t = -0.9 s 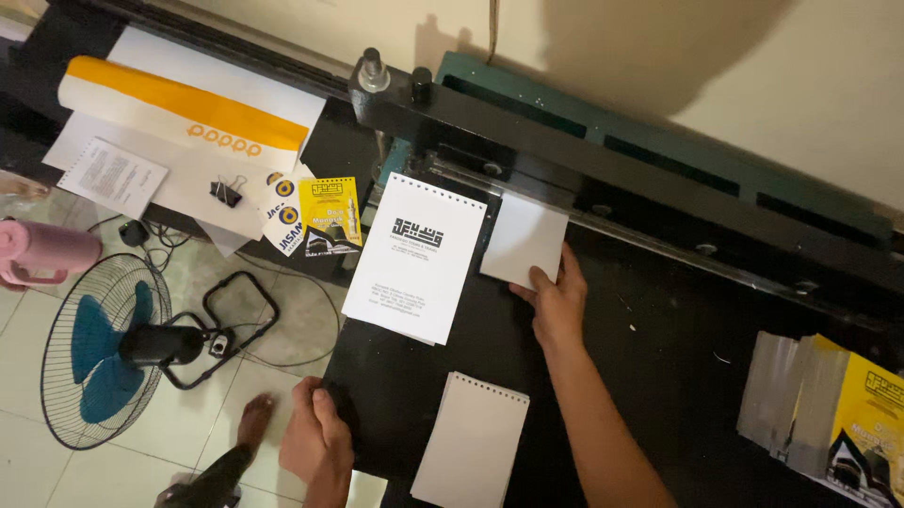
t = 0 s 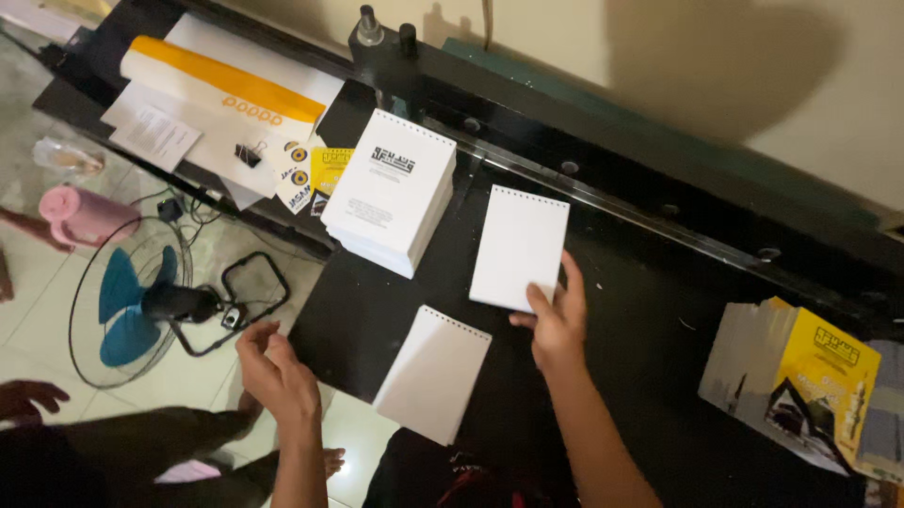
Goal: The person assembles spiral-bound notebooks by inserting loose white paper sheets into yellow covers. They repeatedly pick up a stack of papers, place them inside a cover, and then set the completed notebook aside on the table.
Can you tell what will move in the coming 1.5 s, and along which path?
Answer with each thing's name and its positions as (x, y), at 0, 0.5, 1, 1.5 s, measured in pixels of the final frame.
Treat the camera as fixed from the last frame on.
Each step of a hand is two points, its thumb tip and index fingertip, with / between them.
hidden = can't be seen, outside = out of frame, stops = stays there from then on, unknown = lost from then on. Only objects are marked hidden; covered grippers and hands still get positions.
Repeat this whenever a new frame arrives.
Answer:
white hole-punched paper stack: (520, 250) (554, 364) (530, 435) (447, 367)
left hand: (276, 338)/(278, 326) (557, 422)/(553, 361) (537, 463)/(524, 439) (441, 381)/(396, 339)
right hand: (532, 287)/(563, 255) (596, 423)/(612, 353) (579, 481)/(573, 412) outside

